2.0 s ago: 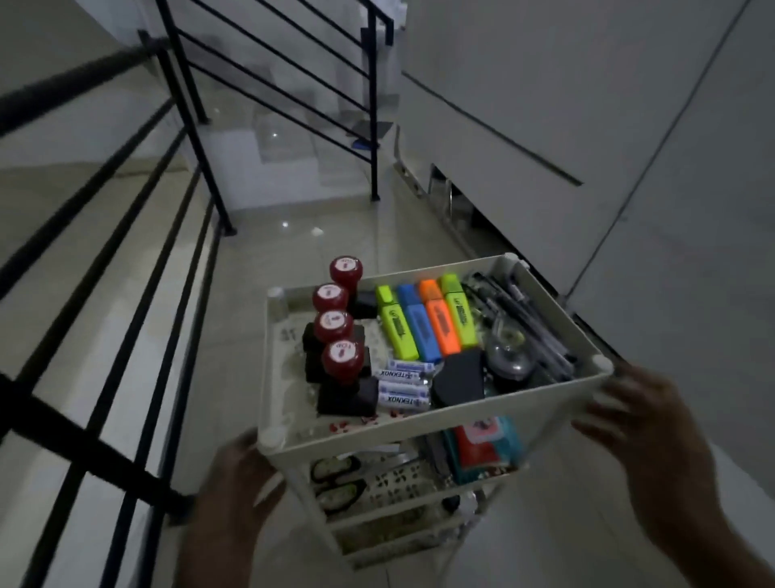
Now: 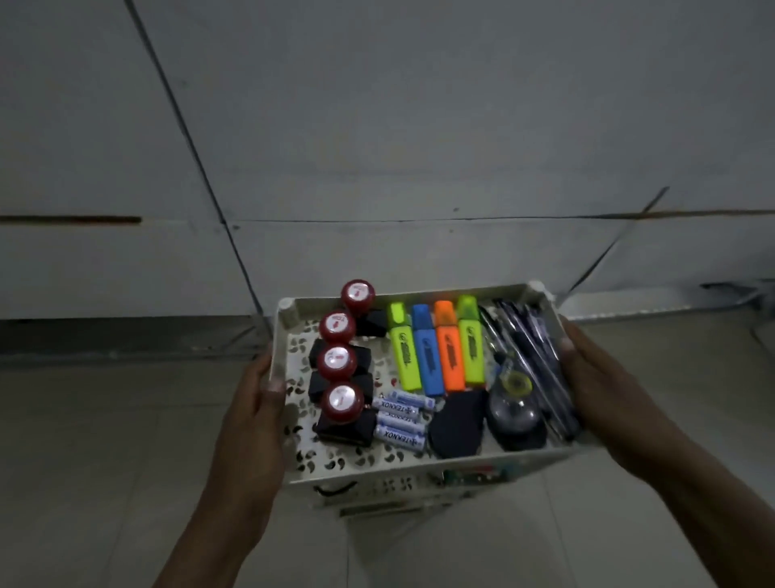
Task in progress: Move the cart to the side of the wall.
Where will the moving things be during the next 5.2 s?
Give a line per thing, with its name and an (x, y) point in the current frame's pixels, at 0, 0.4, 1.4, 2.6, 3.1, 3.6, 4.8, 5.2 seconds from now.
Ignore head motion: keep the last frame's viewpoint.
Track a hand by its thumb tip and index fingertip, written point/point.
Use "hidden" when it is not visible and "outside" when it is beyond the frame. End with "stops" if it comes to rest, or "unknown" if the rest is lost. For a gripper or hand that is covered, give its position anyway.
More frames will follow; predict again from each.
white four-tier storage cart: hidden (443, 345) (448, 267) (445, 253) (450, 264) (451, 279) (451, 279) (436, 336)

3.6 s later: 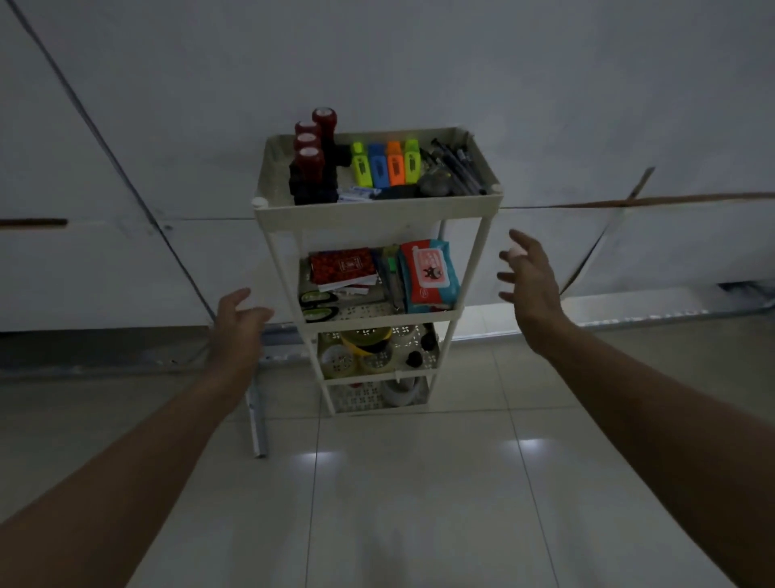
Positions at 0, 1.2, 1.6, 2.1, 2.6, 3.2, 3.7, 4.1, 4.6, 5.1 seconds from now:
white four-tier storage cart: (378, 273) (378, 273) (377, 341) (400, 331) (445, 325) (401, 323) (368, 328) (316, 344) (352, 330) (377, 323)
left hand: (268, 307)/(253, 288) (323, 382)/(299, 362) (334, 400)/(322, 368) (336, 393)/(330, 370) (335, 394)/(331, 381) (343, 393)/(328, 369) (346, 400)/(324, 369) (340, 403)/(314, 371) stops
right hand: (514, 251)/(509, 231) (456, 373)/(468, 337) (434, 389)/(441, 355) (434, 391)/(437, 357) (437, 382)/(444, 353) (436, 394)/(439, 358) (433, 396)/(434, 359) (434, 401)/(429, 358) (427, 403)/(431, 359) (435, 401)/(435, 355)

